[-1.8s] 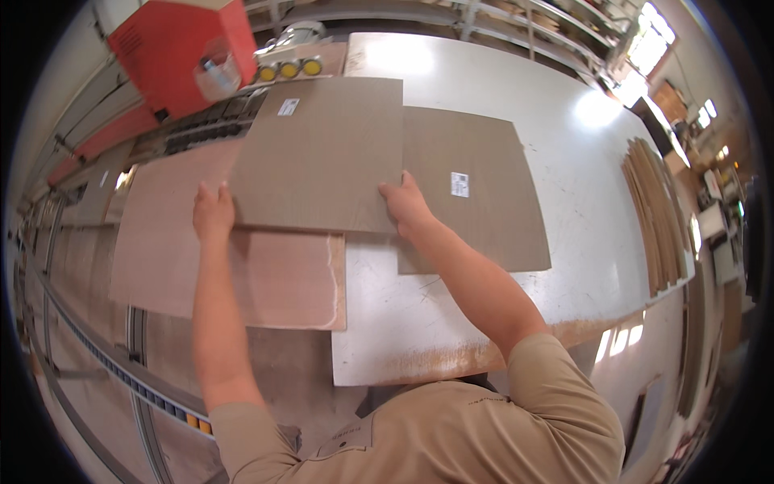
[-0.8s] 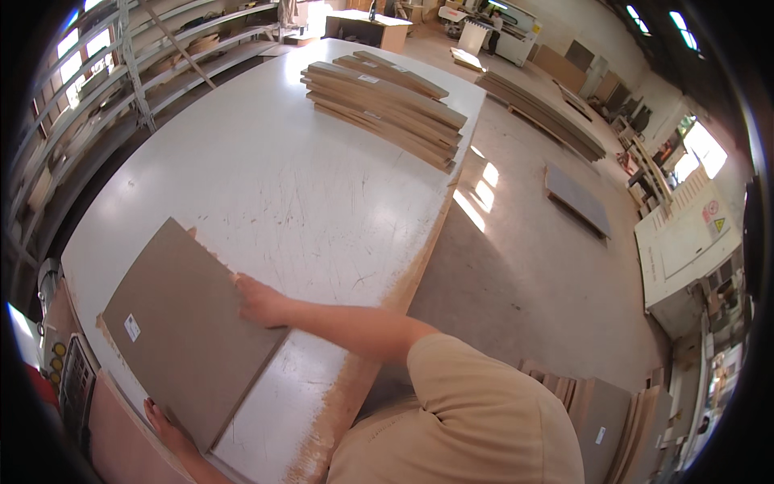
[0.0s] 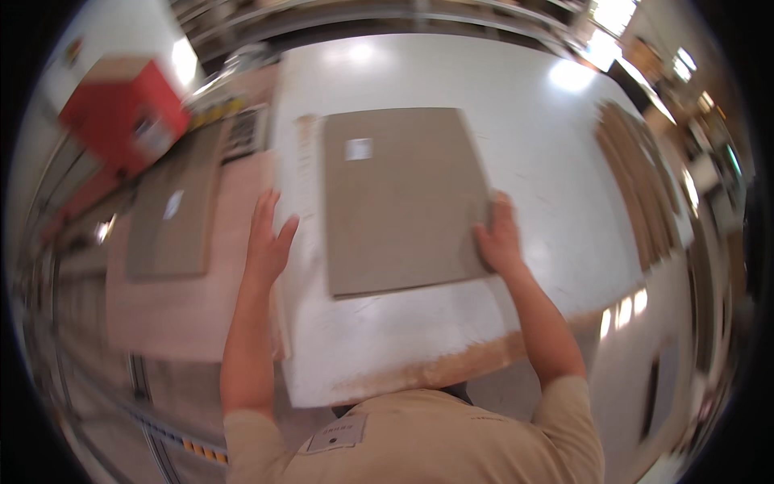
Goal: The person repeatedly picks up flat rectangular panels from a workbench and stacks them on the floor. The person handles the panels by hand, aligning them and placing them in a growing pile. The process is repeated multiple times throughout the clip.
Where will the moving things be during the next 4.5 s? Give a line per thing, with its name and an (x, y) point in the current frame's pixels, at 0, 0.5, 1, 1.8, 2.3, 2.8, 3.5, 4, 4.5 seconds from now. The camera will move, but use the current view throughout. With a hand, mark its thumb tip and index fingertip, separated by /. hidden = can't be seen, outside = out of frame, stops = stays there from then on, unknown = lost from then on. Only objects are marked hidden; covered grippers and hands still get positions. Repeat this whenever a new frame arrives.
gray-brown labeled wood panel: (173, 202) (196, 204) (253, 187) (414, 199) (393, 198) (401, 197) (416, 204) (440, 211) (446, 209)
gray-brown labeled wood panel: hidden hidden hidden hidden hidden (80, 259) (80, 259) (80, 259) (125, 233)
left hand: (291, 223)/(274, 195) (235, 239)/(213, 227) (190, 224)/(182, 226) (289, 199)/(279, 198) (296, 193)/(296, 184) (323, 209)/(313, 190) (362, 214)/(331, 192) (196, 213)/(165, 211) (164, 260)/(150, 258)
right hand: (479, 225)/(498, 190) (273, 236)/(291, 209) (303, 206)/(315, 195) (497, 193)/(507, 184) (466, 192)/(474, 182) (481, 204)/(486, 180) (499, 207)/(500, 181) (518, 225)/(520, 194) (376, 214)/(362, 196)

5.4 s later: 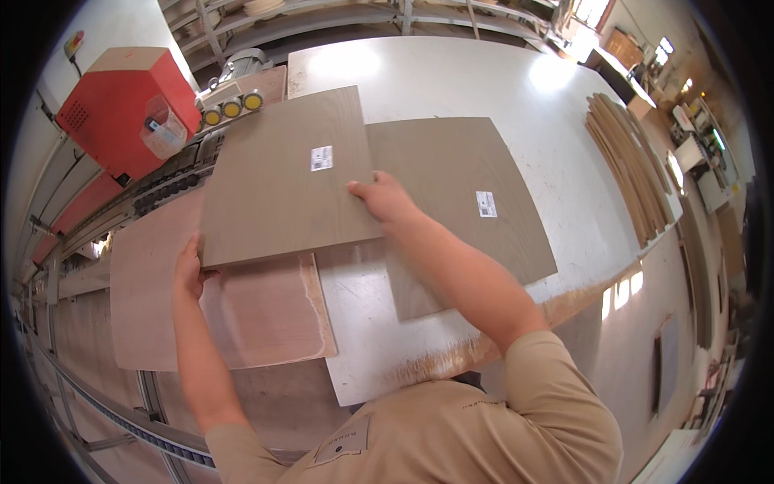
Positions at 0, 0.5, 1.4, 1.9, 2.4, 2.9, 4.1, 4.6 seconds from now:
gray-brown labeled wood panel: (290, 179) (454, 200) (475, 186) (450, 245) (530, 371) (522, 383) outside outside
left hand: (197, 235)/(211, 239) (348, 264)/(351, 276) (392, 291)/(366, 272) (445, 387)/(405, 402) (473, 426)/(448, 419) (479, 437)/(450, 433) outside outside
right hand: (350, 183)/(354, 180) (520, 218)/(528, 200) (421, 109)/(427, 116) (439, 128)/(441, 132) (516, 223)/(515, 222) (508, 229)/(484, 222) outside outside

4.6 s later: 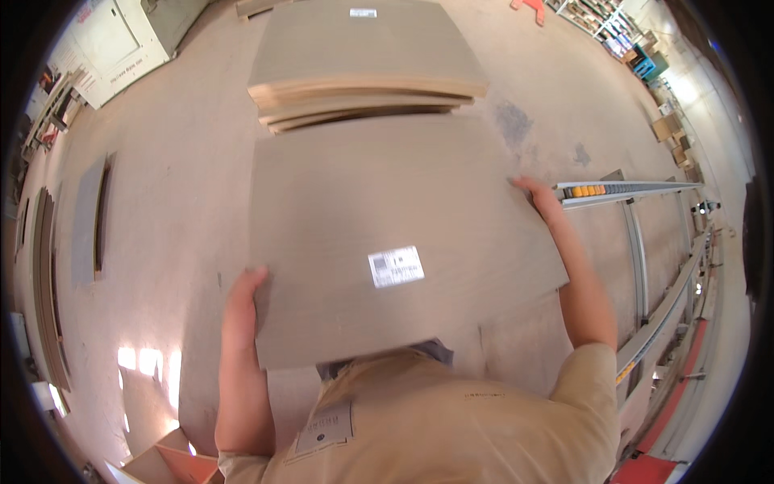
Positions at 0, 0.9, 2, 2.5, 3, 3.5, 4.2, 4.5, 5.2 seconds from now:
gray-brown labeled wood panel: (393, 230) (397, 205) (519, 357) (519, 357) hidden hidden hidden hidden hidden
gray-brown labeled wood panel: (650, 435) (650, 435) (650, 435) (650, 435) (587, 478) outside outside outside hidden
gray-brown labeled wood panel: hidden hidden hidden hidden (630, 437) (630, 437) (589, 474) outside outside
left hand: (256, 268)/(266, 263) (260, 270)/(278, 265) (530, 457)/(555, 443) (540, 426)/(557, 415) (596, 419)/(603, 417) (589, 453)/(597, 453) (555, 477)/(564, 473) (581, 469)/(585, 464) outside/(542, 480)
right hand: (511, 184)/(508, 179) (502, 203)/(488, 196) outside (574, 454)/(587, 452) (562, 481)/(569, 483) outside outside outside outside

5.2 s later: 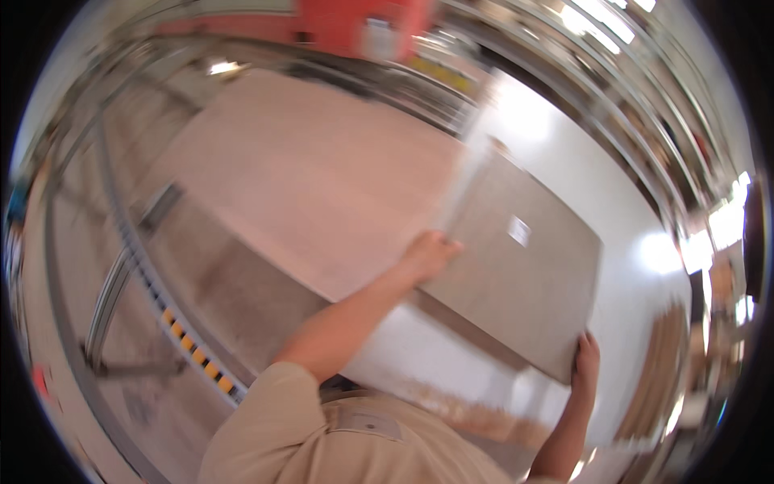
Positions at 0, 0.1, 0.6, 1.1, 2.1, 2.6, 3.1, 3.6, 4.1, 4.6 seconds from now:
gray-brown labeled wood panel: (514, 266) (533, 282) (559, 290) (559, 298) (553, 287) (565, 283) (565, 283) (565, 283) hidden hidden
gray-brown labeled wood panel: hidden hidden (283, 61) (283, 61) (283, 61) (371, 118) (456, 169) (542, 268) (558, 301) (553, 299)
left hand: (462, 249)/(454, 251) (475, 265)/(468, 268) (503, 260)/(487, 230) (479, 282)/(473, 255) (374, 181)/(358, 157) (361, 197)/(344, 170) (355, 147)/(340, 132) (450, 226)/(446, 228) (491, 275)/(475, 241) (494, 286)/(493, 267)
right hand: (582, 340)/(579, 330) (587, 358)/(586, 350) (592, 352)/(603, 344) (574, 352)/(591, 342) (580, 358)/(599, 344) (476, 276)/(497, 244) (495, 233)/(497, 231) (582, 339)/(591, 329) (603, 359)/(614, 348) (592, 347)/(599, 329)

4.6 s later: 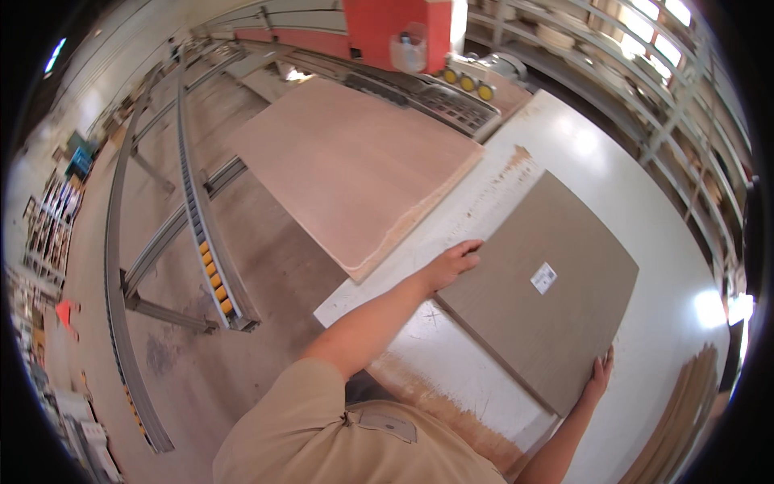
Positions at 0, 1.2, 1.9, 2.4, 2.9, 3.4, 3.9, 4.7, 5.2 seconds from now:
gray-brown labeled wood panel: (550, 290) (553, 295) (560, 300) (548, 273) (548, 273) (548, 273) hidden hidden hidden
gray-brown labeled wood panel: hidden (274, 79) (274, 79) (336, 100) (414, 140) (484, 210) (558, 300) (549, 311) (475, 388)
left hand: (478, 258)/(484, 244) (482, 261)/(489, 249) (358, 139)/(342, 126) (359, 148)/(350, 133) (402, 179)/(396, 160) (408, 186)/(411, 191) (475, 290)/(474, 250) (423, 364)/(412, 345) (395, 419)/(411, 394)
right hand: (598, 360)/(609, 342) (605, 359)/(616, 344) (609, 366)/(621, 352) (517, 233)/(524, 219) (469, 193)/(479, 193) (544, 286)/(561, 287) (611, 360)/(635, 349) (617, 236)/(613, 239) (552, 341)/(539, 337)

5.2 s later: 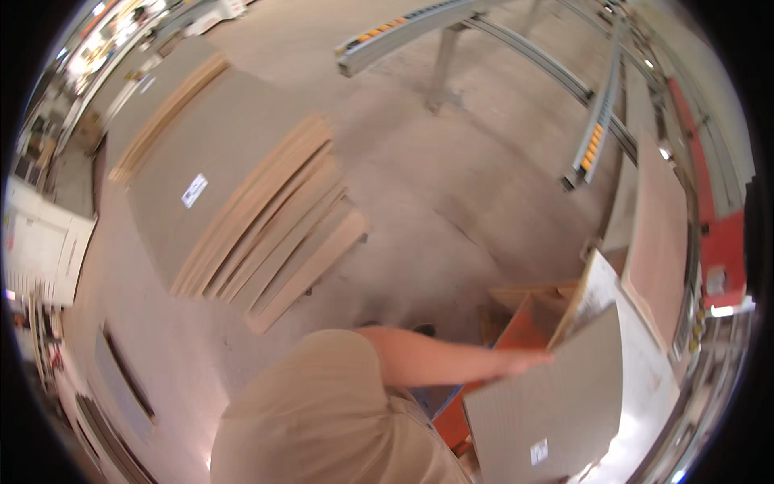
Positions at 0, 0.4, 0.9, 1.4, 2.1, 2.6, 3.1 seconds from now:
gray-brown labeled wood panel: (550, 411) (548, 414) (571, 418) (576, 386) (302, 233) (244, 198) (226, 193)
left hand: (550, 359)/(547, 362) (538, 380)/(531, 365) (552, 399)/(546, 377) (513, 356)/(516, 336) (160, 361)/(175, 328) (128, 308)/(145, 283) (150, 345)/(158, 324)
right hand: (553, 456)/(547, 445) outside outside/(568, 483) (602, 458)/(604, 443) (442, 120)/(442, 121) (346, 72)/(347, 72) (389, 135)/(386, 115)

